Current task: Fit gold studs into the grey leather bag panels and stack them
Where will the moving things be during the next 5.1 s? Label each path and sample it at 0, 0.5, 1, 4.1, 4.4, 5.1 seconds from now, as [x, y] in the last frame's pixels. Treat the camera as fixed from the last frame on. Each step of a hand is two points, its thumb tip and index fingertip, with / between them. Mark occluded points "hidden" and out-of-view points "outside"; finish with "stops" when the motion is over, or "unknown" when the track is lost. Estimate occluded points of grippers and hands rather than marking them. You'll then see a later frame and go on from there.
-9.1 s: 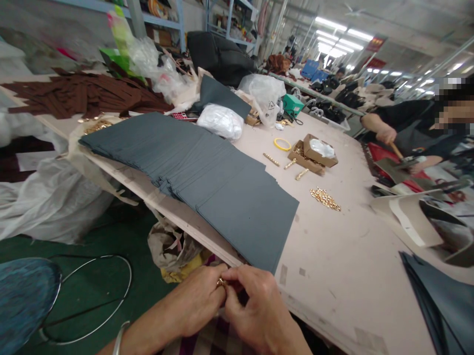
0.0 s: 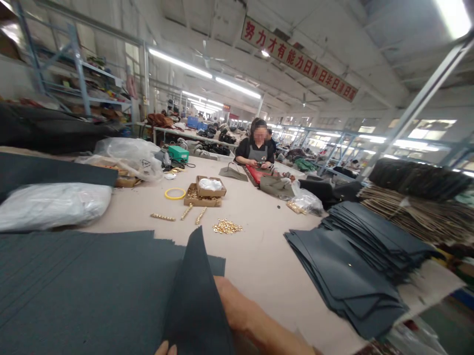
grey leather panel: [196, 301] [201, 313] [206, 326] [341, 266] [337, 266] [337, 272]
right hand: [194, 303]/[192, 302] [239, 234]/[241, 230] [242, 226]/[241, 228] [398, 267]/[398, 265] [431, 317]/[426, 325] [398, 305]/[395, 309]

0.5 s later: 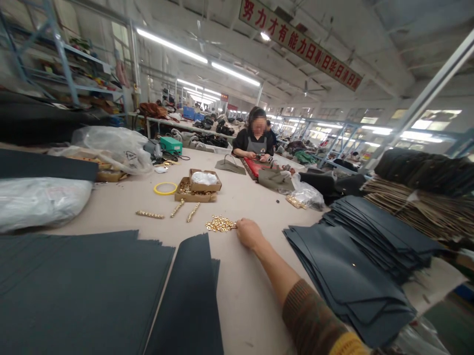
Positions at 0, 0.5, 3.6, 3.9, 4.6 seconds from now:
grey leather panel: [188, 326] [194, 340] [342, 264] [337, 264] [338, 270]
right hand: [234, 232]/[236, 227] [236, 225]/[234, 227] [405, 267]/[403, 264] [440, 321]/[430, 325] [404, 307]/[398, 309]

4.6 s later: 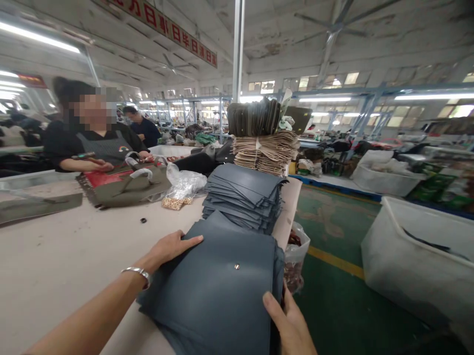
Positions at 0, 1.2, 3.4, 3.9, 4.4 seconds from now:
grey leather panel: [218, 281] [245, 324] [248, 167] [247, 166] [239, 167]
small stack of studded grey leather panels: [216, 291] [243, 330] [249, 171] [249, 171] [240, 172]
left hand: [200, 235]/[185, 240] [215, 304]/[220, 272] [224, 168]/[222, 169] [237, 182]/[222, 169] [244, 187]/[229, 170]
right hand: [268, 292]/[274, 272] [299, 323]/[283, 302] [269, 168]/[268, 171] [261, 159]/[264, 146] [251, 159]/[257, 162]

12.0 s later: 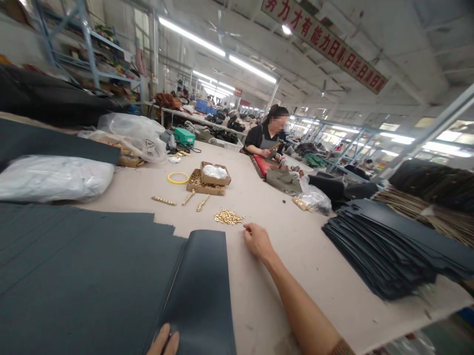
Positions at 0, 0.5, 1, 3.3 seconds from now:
grey leather panel: hidden hidden [197, 316] [308, 267]
right hand: [245, 231]/[241, 227] [240, 221]/[241, 221] [201, 293]/[204, 291] [332, 257]/[333, 245]

